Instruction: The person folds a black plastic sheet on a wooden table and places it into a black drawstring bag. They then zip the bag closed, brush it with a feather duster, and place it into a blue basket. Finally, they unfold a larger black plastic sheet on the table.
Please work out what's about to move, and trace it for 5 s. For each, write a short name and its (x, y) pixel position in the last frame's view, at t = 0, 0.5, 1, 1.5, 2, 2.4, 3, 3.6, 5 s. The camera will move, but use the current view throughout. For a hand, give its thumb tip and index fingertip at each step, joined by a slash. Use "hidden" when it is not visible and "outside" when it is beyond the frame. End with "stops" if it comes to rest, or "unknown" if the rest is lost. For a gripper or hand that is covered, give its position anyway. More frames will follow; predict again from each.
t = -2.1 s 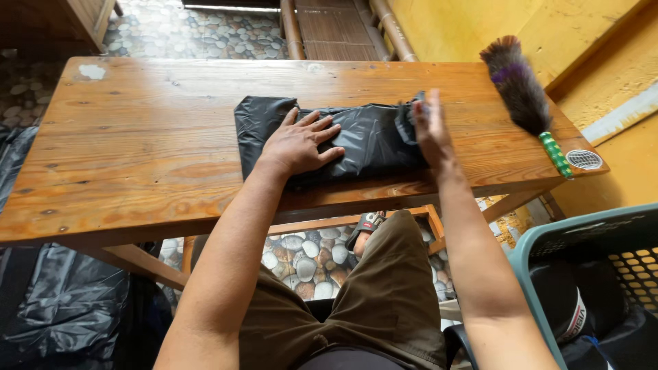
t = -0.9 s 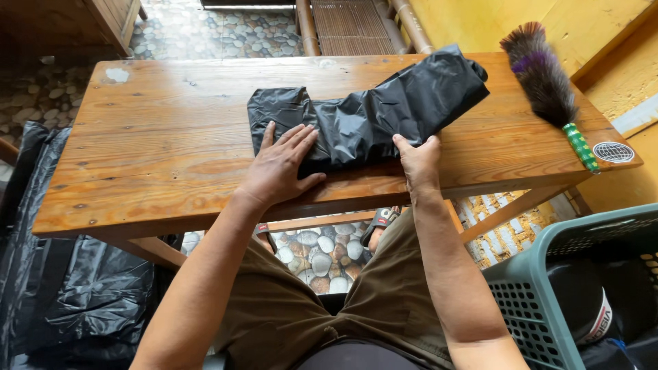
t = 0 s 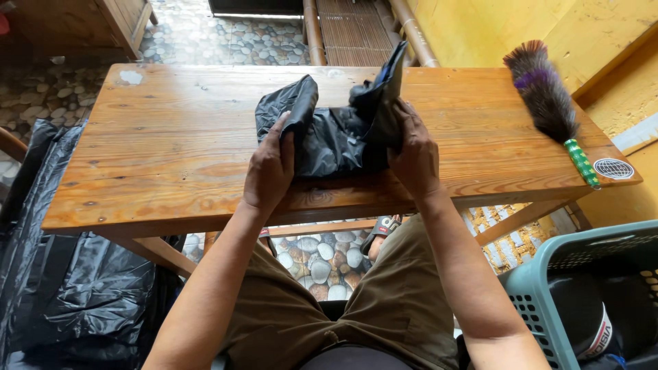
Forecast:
small folded black plastic sheet: (331, 136) (323, 129) (315, 126) (316, 131) (319, 131) (317, 132) (322, 131) (327, 138) (328, 138)
left hand: (290, 138)/(289, 111) (321, 164)/(306, 119) (284, 151)/(280, 108) (295, 160)/(302, 118) (297, 169)/(311, 133) (312, 155)/(315, 143) (324, 122)/(324, 112) (330, 134)/(335, 119) (329, 133)/(324, 115)
right hand: (391, 145)/(391, 107) (364, 157)/(347, 119) (349, 160)/(327, 116) (343, 162)/(318, 139) (344, 162)/(323, 139) (331, 152)/(325, 118) (314, 153)/(317, 132) (337, 121)/(349, 104) (379, 124)/(410, 107)

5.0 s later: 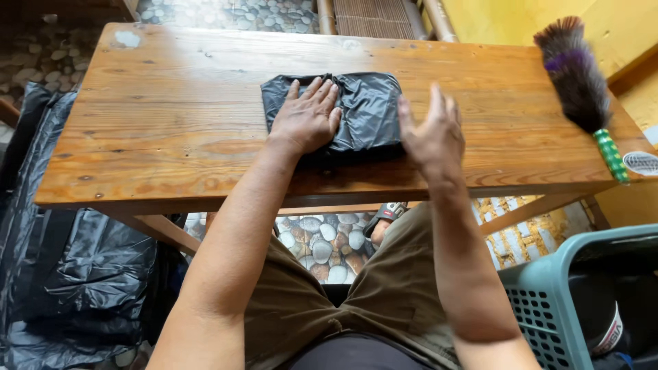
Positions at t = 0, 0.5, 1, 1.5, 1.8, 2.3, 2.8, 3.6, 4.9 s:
small folded black plastic sheet: (339, 115) (344, 106) (322, 107) (307, 104) (300, 105) (346, 83) (366, 111) (396, 154) (399, 154)
left hand: (341, 109)/(335, 89) (341, 110)/(335, 88) (315, 91)/(321, 63) (275, 57)/(266, 86) (281, 65)/(283, 75) (321, 55)/(307, 59) (351, 143)/(309, 115) (383, 178)/(367, 139) (359, 167)/(346, 160)
right hand: (398, 102)/(432, 85) (373, 113)/(399, 104) (337, 140)/(365, 96) (339, 149)/(309, 118) (332, 169)/(309, 123) (351, 143)/(372, 128) (350, 169)/(374, 132) (370, 199)/(394, 100) (462, 117)/(460, 131)

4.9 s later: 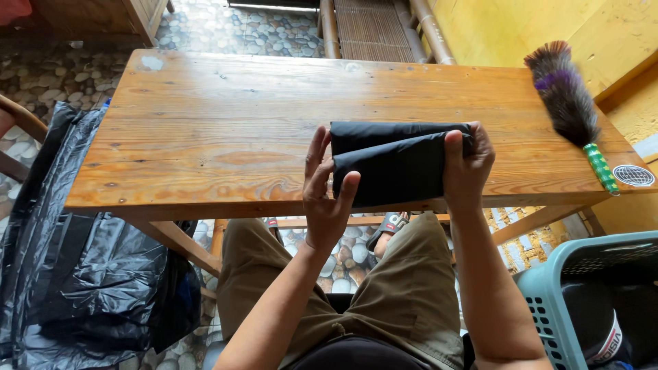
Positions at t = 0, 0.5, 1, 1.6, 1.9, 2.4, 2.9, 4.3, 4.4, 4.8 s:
small folded black plastic sheet: (396, 164) (391, 168) (381, 182) (369, 175) (347, 142) (348, 153) (358, 148) (369, 151) stops
left hand: (359, 174)/(347, 169) (355, 170)/(344, 159) (357, 168)/(327, 145) (325, 117)/(324, 148) (311, 84)/(306, 117) (336, 110)/(321, 132) (351, 156)/(328, 122) (368, 166)/(362, 171) (364, 164)/(357, 176) (348, 161)/(351, 155)
right hand: (452, 131)/(453, 144) (459, 144)/(447, 158) (445, 158)/(434, 168) (423, 165)/(421, 157) (386, 120)/(412, 87) (334, 169)/(357, 131) (357, 159)/(379, 133) (401, 118)/(395, 123) (397, 114)/(396, 124) (386, 112)/(393, 125)

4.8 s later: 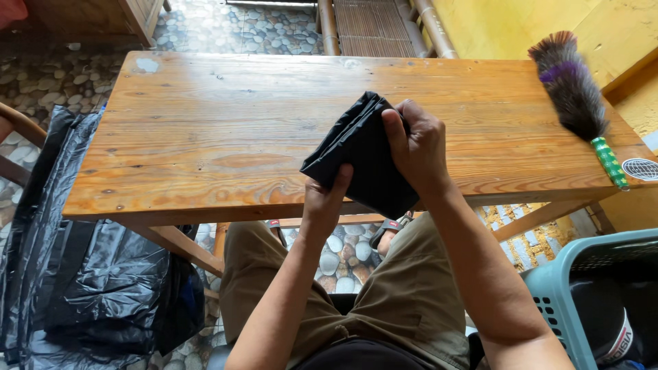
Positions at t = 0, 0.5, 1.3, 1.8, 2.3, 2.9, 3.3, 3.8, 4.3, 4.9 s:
small folded black plastic sheet: (365, 154) (378, 168) (352, 151) (349, 137) (346, 141) (350, 136) (345, 144) (350, 154) stops
left hand: (348, 164)/(351, 157) (356, 157)/(327, 122) (338, 110)/(317, 120) (311, 93)/(299, 113) (315, 107)/(307, 106) (324, 118)/(308, 102) (327, 124)/(309, 104) (328, 125)/(316, 108) (334, 119)/(324, 107) (341, 92)/(328, 119)
right hand: (387, 112)/(394, 125) (361, 128)/(383, 129) (362, 110)/(385, 126) (380, 143)/(392, 120) (390, 134)/(396, 112) (374, 148)/(393, 104) (359, 139)/(371, 117) (351, 133)/(359, 99) (350, 135)/(368, 113) (347, 117)/(361, 97)

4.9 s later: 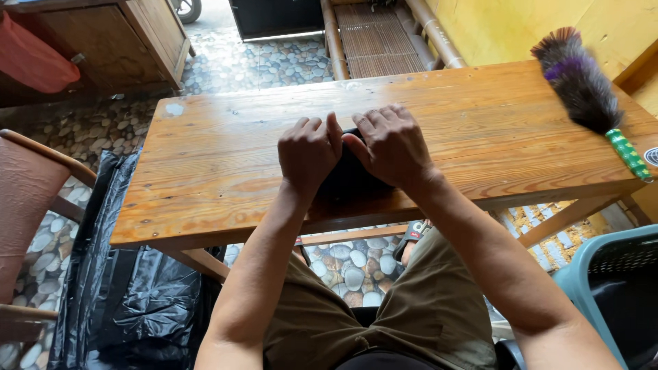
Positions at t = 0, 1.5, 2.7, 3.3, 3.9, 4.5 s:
small folded black plastic sheet: (347, 173) (361, 139) (358, 154) (366, 142) (360, 147) (362, 167)
left hand: (334, 117)/(327, 141) (334, 130)/(327, 135) (327, 169)/(311, 163) (376, 194)/(357, 196) (374, 195)/(353, 172) (354, 135)/(332, 134)
right hand: (343, 138)/(355, 118) (421, 107)/(392, 130) (417, 120)/(392, 149) (428, 118)/(400, 147) (413, 108)/(394, 144) (367, 115)/(378, 132)

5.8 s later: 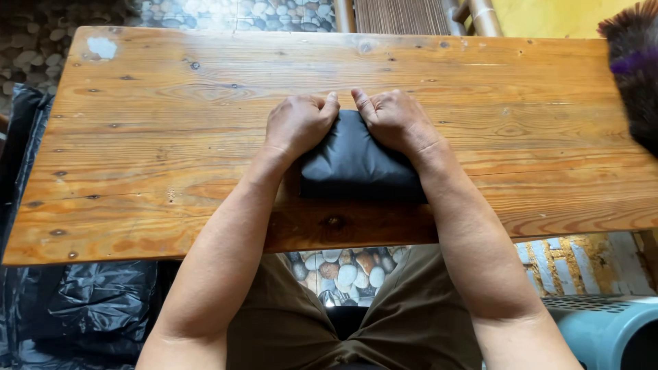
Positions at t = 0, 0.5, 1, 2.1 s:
left hand: (337, 95)/(333, 117) (331, 94)/(331, 113) (329, 94)/(327, 117) (371, 147)/(336, 104)
right hand: (354, 92)/(371, 128) (391, 94)/(393, 129) (381, 79)/(381, 80) (342, 133)/(341, 113)

